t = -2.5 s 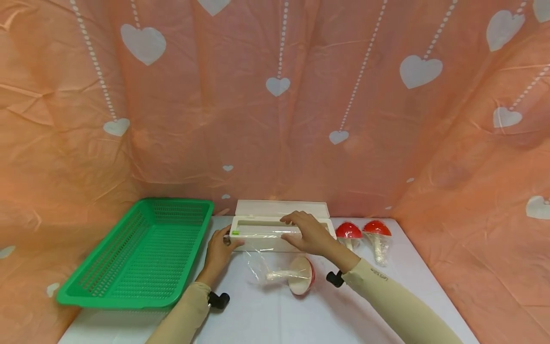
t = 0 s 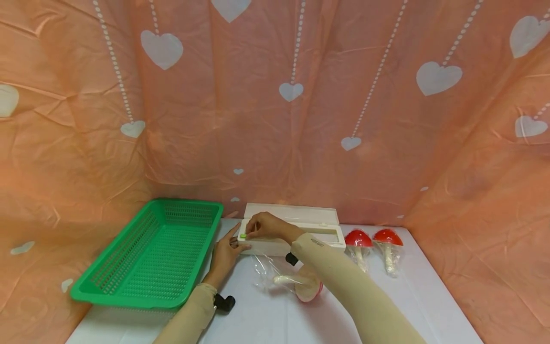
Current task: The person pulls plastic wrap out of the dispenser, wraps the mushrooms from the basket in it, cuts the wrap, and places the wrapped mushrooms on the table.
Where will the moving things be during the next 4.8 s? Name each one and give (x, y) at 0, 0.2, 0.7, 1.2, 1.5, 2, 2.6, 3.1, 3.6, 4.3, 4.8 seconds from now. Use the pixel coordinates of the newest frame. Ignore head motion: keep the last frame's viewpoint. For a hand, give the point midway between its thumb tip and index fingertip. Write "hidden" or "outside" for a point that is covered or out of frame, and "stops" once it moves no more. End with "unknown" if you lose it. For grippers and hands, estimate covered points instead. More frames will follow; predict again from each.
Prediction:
sheet of clear plastic wrap: (278, 272) (278, 272) (278, 272) (278, 272) (278, 272) (278, 272) (278, 272) (278, 272) (288, 272) (292, 268) (292, 272)
small green sliding cutter: (244, 236) (244, 236) (243, 236) (248, 236) (267, 237) (316, 241) (340, 243) stops
left hand: (242, 234) (243, 235) (243, 235) (243, 235) (242, 235) (242, 236) (242, 236) (241, 237) (239, 247) (253, 253) (257, 252)
right hand: (243, 238) (242, 238) (244, 237) (250, 238) (270, 238) (318, 241) (344, 243) (337, 245) (319, 248) (326, 260) (328, 278)

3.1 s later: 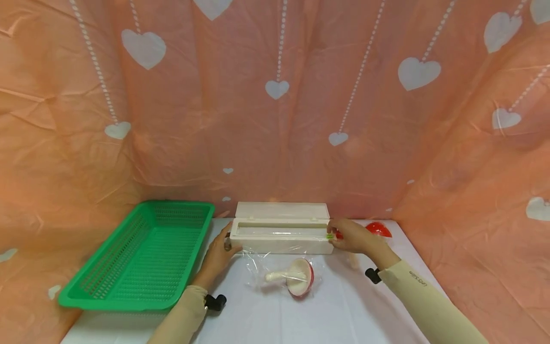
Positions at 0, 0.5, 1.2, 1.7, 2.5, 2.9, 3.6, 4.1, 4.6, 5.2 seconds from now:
sheet of clear plastic wrap: (278, 269) (277, 267) (280, 264) (281, 267) (284, 268) (291, 271) (292, 271) (287, 275) stops
left hand: (232, 235) (231, 245) (244, 250) (248, 249) (263, 251) (277, 274) (285, 291) (284, 255) (281, 257) (279, 258)
right hand: (327, 239) (310, 243) (317, 255) (319, 271) (308, 270) (308, 270) (304, 267) (298, 266) stops

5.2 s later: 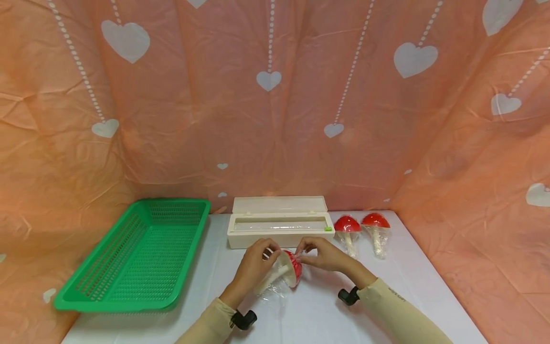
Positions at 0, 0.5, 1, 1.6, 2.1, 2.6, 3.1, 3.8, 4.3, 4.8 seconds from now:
red-capped toy mushroom: (287, 269) (288, 270) (289, 271) (289, 272) (289, 272) (286, 271) (286, 269) (281, 260) (279, 257) (276, 252)
sheet of clear plastic wrap: (282, 273) (283, 275) (283, 276) (283, 276) (284, 275) (282, 274) (284, 271) (280, 261) (278, 259) (276, 253)
right hand: (293, 259) (291, 260) (289, 256) (285, 253) (286, 252) (301, 252) (294, 262) (290, 245) (286, 247) (281, 244)

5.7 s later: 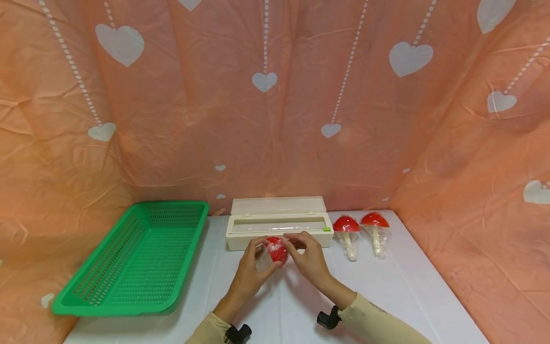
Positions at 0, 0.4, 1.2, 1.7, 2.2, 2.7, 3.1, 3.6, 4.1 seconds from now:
red-capped toy mushroom: (275, 250) (273, 250) (282, 248) (284, 243) (283, 242) (289, 240) (289, 239) (298, 234) hidden
sheet of clear plastic wrap: (274, 250) (273, 252) (279, 255) (283, 248) (282, 247) (285, 246) (286, 245) (292, 243) hidden
left hand: (272, 251) (267, 247) (271, 241) (279, 259) (278, 256) (277, 258) (276, 255) (266, 263) unknown
right hand: (280, 240) (281, 241) (280, 245) (285, 239) (285, 237) (293, 233) (294, 234) (303, 230) unknown

